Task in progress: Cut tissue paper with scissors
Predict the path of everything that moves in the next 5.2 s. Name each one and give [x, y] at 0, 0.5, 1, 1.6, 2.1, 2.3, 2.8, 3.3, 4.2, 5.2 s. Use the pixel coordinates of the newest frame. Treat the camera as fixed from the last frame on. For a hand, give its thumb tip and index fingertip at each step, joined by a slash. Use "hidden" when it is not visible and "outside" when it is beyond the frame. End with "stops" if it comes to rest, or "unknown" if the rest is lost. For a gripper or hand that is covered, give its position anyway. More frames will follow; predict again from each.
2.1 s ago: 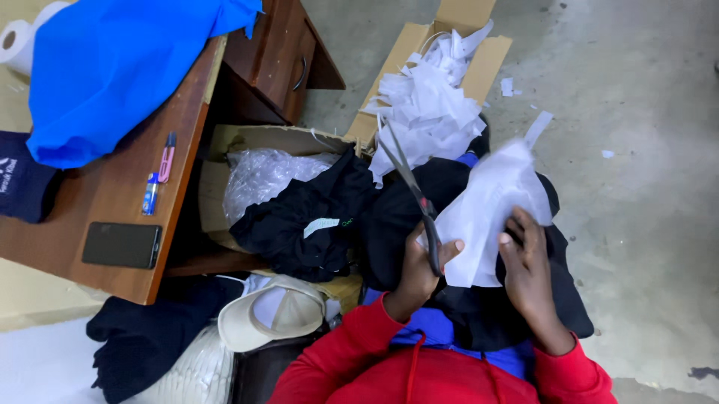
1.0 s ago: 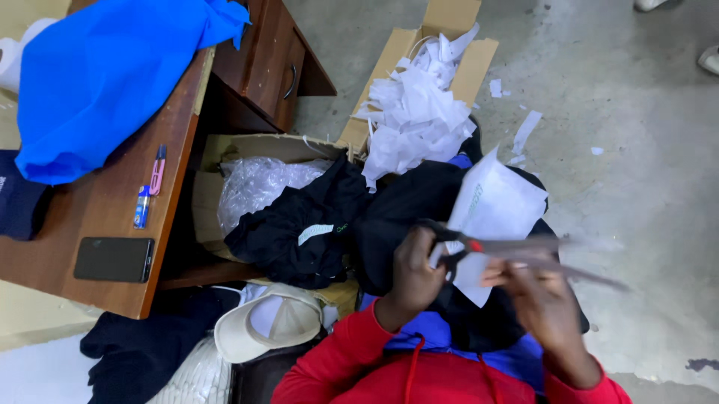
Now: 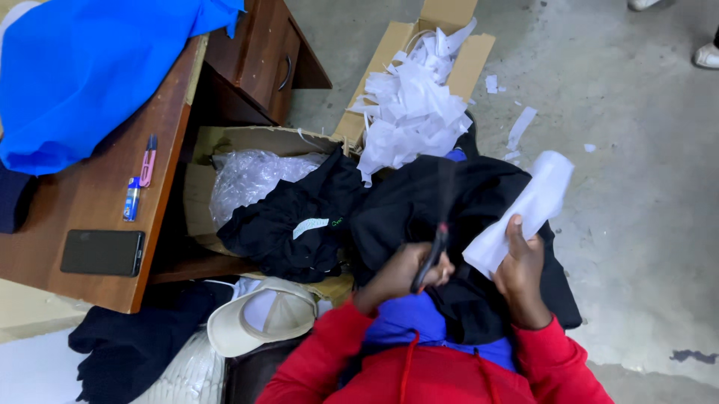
scissors with black and red handles: [442, 231] [418, 291] [449, 277] [452, 281] [458, 274] [461, 270] [457, 277] [461, 273] [466, 263] [451, 221]
white tissue sheet with green stitching: [522, 213] [526, 207] [518, 215] [524, 223] [522, 219] [524, 216] [522, 212] [521, 213] [523, 225] [481, 224]
black garment: [461, 230] [450, 231] [443, 228] [439, 229] [435, 223] [434, 221] [432, 223] [432, 221] [434, 221] [439, 214]
left hand: [446, 271]/[445, 271] [391, 335]/[386, 332] [428, 328]/[419, 320] [437, 319]/[427, 313] [441, 318]/[429, 304] [447, 315]/[432, 298] [446, 327]/[435, 311] [451, 324]/[438, 305] [457, 310]/[449, 297] [450, 263]/[440, 258]
right hand: [515, 214]/[507, 225] [525, 206]/[515, 208] [505, 226]/[503, 248] [507, 241]/[498, 246] [498, 242]/[497, 263] [489, 247]/[495, 267] [492, 241]/[495, 268] [487, 252]/[487, 272] [480, 265]/[472, 258] [464, 261]/[457, 262]

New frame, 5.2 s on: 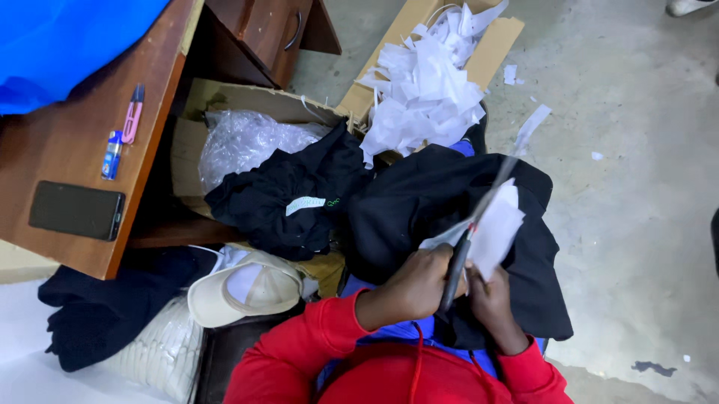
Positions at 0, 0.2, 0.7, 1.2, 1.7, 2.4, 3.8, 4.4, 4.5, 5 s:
scissors with black and red handles: [470, 229] [434, 171] [465, 126] [372, 173] [396, 193] [461, 228] [439, 282] [448, 278] [449, 281] [438, 277]
white tissue sheet with green stitching: [492, 230] [483, 228] [477, 223] [476, 205] [482, 214] [508, 231] [532, 263] [520, 263] [521, 266] [526, 281]
black garment: [449, 213] [493, 223] [522, 237] [507, 250] [484, 236] [472, 214] [462, 223] stops
left hand: [463, 274]/[451, 265] [457, 214]/[450, 202] [475, 178]/[465, 157] [420, 194]/[411, 188] [435, 236]/[423, 225] [471, 277]/[465, 259] [403, 321]/[400, 297] [419, 308]/[409, 298] [419, 311]/[410, 302] [387, 290]/[388, 277]
right hand: [469, 266]/[461, 265] [466, 259]/[460, 260] [494, 276]/[504, 287] [456, 258]/[466, 256] [505, 253]/[523, 291] [450, 276]/[484, 266] [506, 277]/[490, 277] [482, 286]/[476, 289] [483, 288]/[474, 285] [493, 281]/[489, 266]

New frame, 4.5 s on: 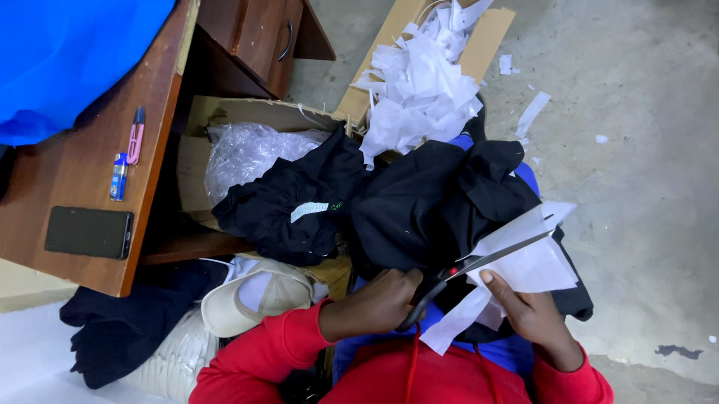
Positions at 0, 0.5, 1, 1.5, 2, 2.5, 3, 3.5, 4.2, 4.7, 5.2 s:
scissors with black and red handles: [452, 273] [441, 270] [418, 290] [434, 290] [436, 289] [436, 288] [442, 287] [443, 284] [442, 253] [477, 168] [472, 192]
white tissue sheet with green stitching: [522, 252] [529, 267] [564, 266] [551, 261] [554, 265] [552, 264] [542, 269] [522, 280] [490, 286] [510, 278] [472, 322]
black garment: [455, 213] [466, 217] [474, 218] [442, 217] [433, 212] [428, 209] [418, 208] [417, 208] [444, 220] [444, 220] [483, 217]
left hand: [424, 304]/[414, 296] [392, 286]/[392, 273] [381, 304]/[379, 293] [403, 327]/[395, 309] [409, 326]/[398, 310] [400, 320]/[395, 309] [411, 319]/[401, 307] [417, 314]/[402, 305] [415, 296]/[407, 283] [467, 221]/[470, 188] [471, 238]/[464, 221]
right hand: [486, 277]/[477, 275] [496, 270]/[491, 255] [536, 266]/[536, 260] [520, 283]/[520, 268] [518, 285]/[529, 267] [515, 286]/[526, 266] [501, 294]/[508, 275] [478, 308]/[482, 284] [470, 302]/[456, 276] [521, 289]/[504, 293] [479, 302]/[464, 298]

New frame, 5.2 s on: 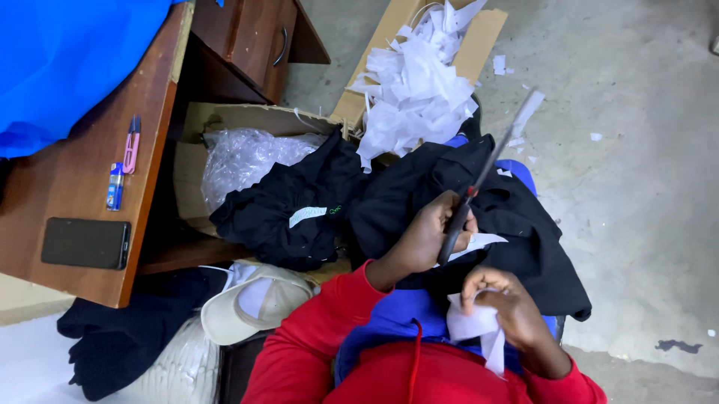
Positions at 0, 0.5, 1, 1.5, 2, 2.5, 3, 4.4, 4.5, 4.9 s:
scissors with black and red handles: [471, 193] [473, 221] [471, 196] [429, 211] [405, 275] [442, 271] [442, 265] [206, 202] [248, 189] [291, 190]
white tissue sheet with green stitching: [474, 322] [497, 303] [506, 300] [514, 270] [519, 276] [500, 296] [480, 279] [480, 262] [469, 253] [422, 151]
black garment: [483, 219] [482, 219] [476, 225] [465, 226] [460, 222] [446, 219] [448, 214] [293, 198] [302, 200] [288, 183]
left hand: [471, 238]/[463, 222] [475, 259]/[475, 241] [479, 249]/[479, 220] [434, 247]/[439, 221] [365, 309]/[364, 289] [402, 300]/[398, 285] [403, 293]/[398, 285] [210, 217]/[197, 220] [255, 216]/[249, 211] [299, 219]/[274, 210]
right hand: [480, 302]/[465, 299] [491, 259]/[479, 268] [510, 258]/[495, 270] [507, 246]/[498, 262] [512, 253]/[502, 272] [482, 275]/[476, 291] [467, 285]/[466, 298] [473, 238]/[465, 245] [457, 215]/[456, 234] [438, 106]/[431, 111]

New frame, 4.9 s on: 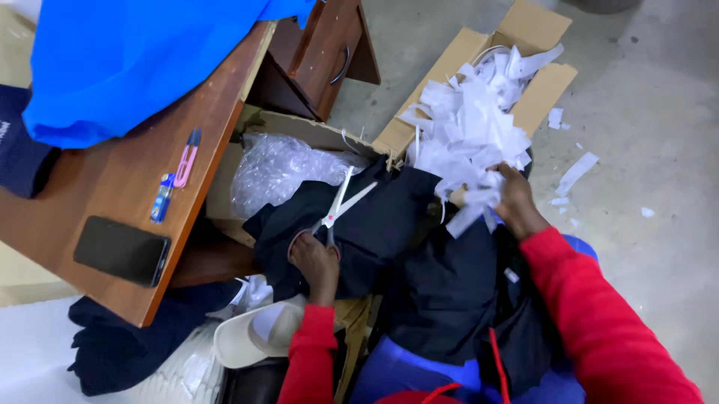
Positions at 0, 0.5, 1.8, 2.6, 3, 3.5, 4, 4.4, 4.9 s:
scissors with black and red handles: [330, 218] [433, 173] [429, 131] [439, 129] [452, 109] [452, 141] [459, 154] [446, 156] hidden
pile of white tissue scraps: [474, 123] [481, 112] [476, 104] [471, 113] [477, 115] [477, 111] [473, 110] stops
left hand: [333, 249]/[309, 235] [415, 188]/[406, 182] [418, 136]/[409, 138] [439, 132]/[434, 139] [443, 129]/[434, 134] [448, 164]/[437, 168] [450, 173]/[442, 175] [442, 175]/[430, 173] [448, 166]/[445, 166]
right hand: [502, 162]/[492, 166] [498, 133]/[490, 137] [480, 143]/[475, 140] [493, 163]/[491, 164] [505, 157]/[511, 167] [507, 149]/[500, 147] [477, 153]/[486, 147] [474, 153]/[480, 140] [481, 154]/[484, 146]

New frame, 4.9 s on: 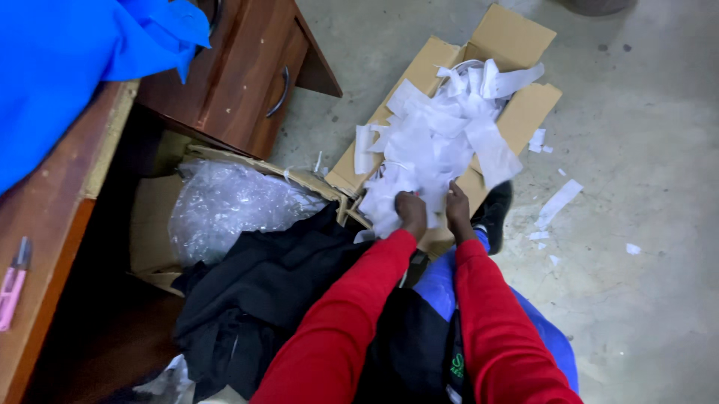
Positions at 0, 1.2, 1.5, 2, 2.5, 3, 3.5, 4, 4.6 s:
scissors with black and red handles: hidden [444, 400] outside outside [430, 384] [480, 398] outside outside outside
black garment with green lettering: [455, 365] outside outside outside outside outside outside outside outside
pile of white tissue scraps: [436, 140] [452, 210] stops
left hand: [412, 208]/[410, 206] outside outside outside outside outside outside outside outside
right hand: [451, 191]/[454, 179] outside outside outside outside outside outside outside outside

